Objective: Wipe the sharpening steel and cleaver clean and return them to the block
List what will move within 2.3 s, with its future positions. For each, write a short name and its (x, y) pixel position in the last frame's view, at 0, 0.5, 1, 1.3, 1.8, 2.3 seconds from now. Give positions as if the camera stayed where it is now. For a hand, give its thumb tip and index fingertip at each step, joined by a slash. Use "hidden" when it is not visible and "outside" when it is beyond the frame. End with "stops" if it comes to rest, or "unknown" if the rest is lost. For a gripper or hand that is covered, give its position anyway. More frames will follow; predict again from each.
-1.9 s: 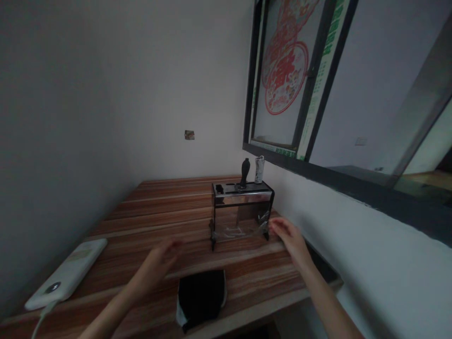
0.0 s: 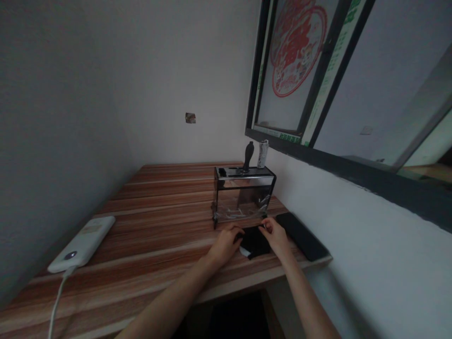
left hand: (240, 240)/(247, 235) (240, 241)/(246, 236) (239, 234)/(245, 233) (217, 239)/(219, 245) (189, 241)/(187, 248) (192, 242)/(188, 250)
right hand: (260, 227)/(262, 225) (259, 227)/(262, 226) (265, 222)/(265, 224) (257, 224)/(254, 229) (183, 261)/(192, 264) (184, 261)/(192, 264)

